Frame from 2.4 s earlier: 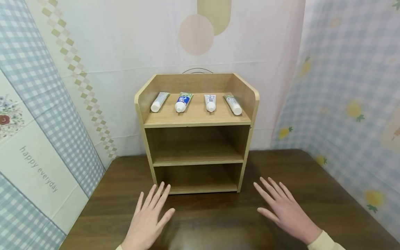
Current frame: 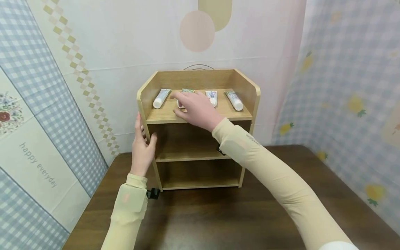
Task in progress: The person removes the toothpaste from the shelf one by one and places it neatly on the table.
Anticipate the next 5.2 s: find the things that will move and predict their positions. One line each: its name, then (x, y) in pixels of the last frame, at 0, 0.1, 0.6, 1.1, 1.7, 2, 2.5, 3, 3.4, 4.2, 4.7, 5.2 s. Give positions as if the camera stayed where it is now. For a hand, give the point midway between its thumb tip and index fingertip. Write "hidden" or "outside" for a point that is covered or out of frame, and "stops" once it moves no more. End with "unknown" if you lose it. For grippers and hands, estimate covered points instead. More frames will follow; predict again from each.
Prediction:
white and green toothpaste tube: (161, 98) (161, 98) (161, 98) (162, 98) (161, 102) (159, 106) (161, 108) (163, 111) (167, 113) (176, 117) (188, 118) (201, 128)
right hand: (175, 105) (172, 103) (164, 105) (160, 104) (156, 112) (153, 116) (159, 117) (162, 120) (172, 120) (191, 124) (207, 126) (224, 132)

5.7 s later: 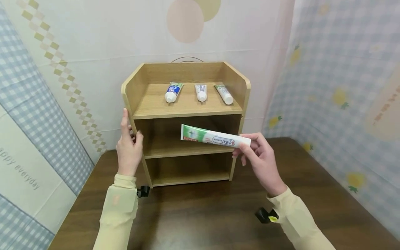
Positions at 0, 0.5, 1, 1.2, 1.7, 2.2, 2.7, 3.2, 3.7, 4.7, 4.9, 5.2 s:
white and green toothpaste tube: (216, 138) (243, 153) (261, 160) (262, 160) (261, 160) (258, 164) (254, 167) (252, 163) (246, 161) (243, 161) stops
right hand: (240, 141) (268, 156) (283, 160) (280, 160) (274, 160) (265, 162) (261, 173) (257, 168) (249, 167) (245, 169) (245, 167) (240, 165)

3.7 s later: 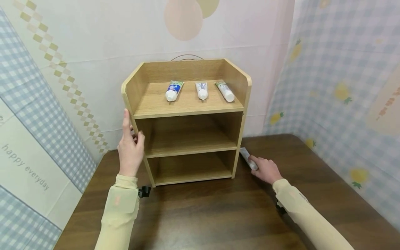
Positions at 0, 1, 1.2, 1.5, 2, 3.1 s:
right hand: (251, 164) (248, 167) (247, 165) (242, 163) (223, 159) (194, 94)

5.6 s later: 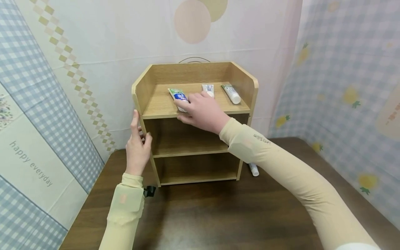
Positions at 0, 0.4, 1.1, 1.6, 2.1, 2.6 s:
blue and green Crest toothpaste tube: (179, 99) (180, 102) (181, 104) (182, 107) (191, 107) (200, 107)
right hand: (179, 110) (180, 110) (185, 113) (189, 114) (199, 111) (210, 113)

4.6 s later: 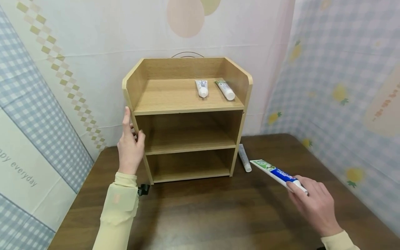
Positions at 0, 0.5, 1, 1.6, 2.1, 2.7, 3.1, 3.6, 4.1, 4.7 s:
blue and green Crest toothpaste tube: (280, 175) (284, 171) (282, 176) (279, 173) (274, 167) (265, 159) (261, 157) stops
right hand: (291, 186) (293, 179) (289, 181) (285, 178) (279, 171) (270, 166) (266, 164) (265, 164) (265, 167) (255, 162)

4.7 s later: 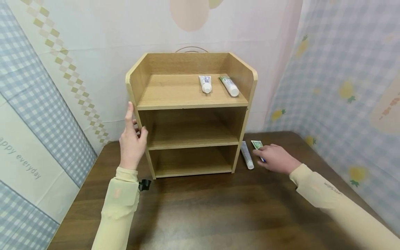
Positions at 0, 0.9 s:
right hand: (258, 159) (222, 120)

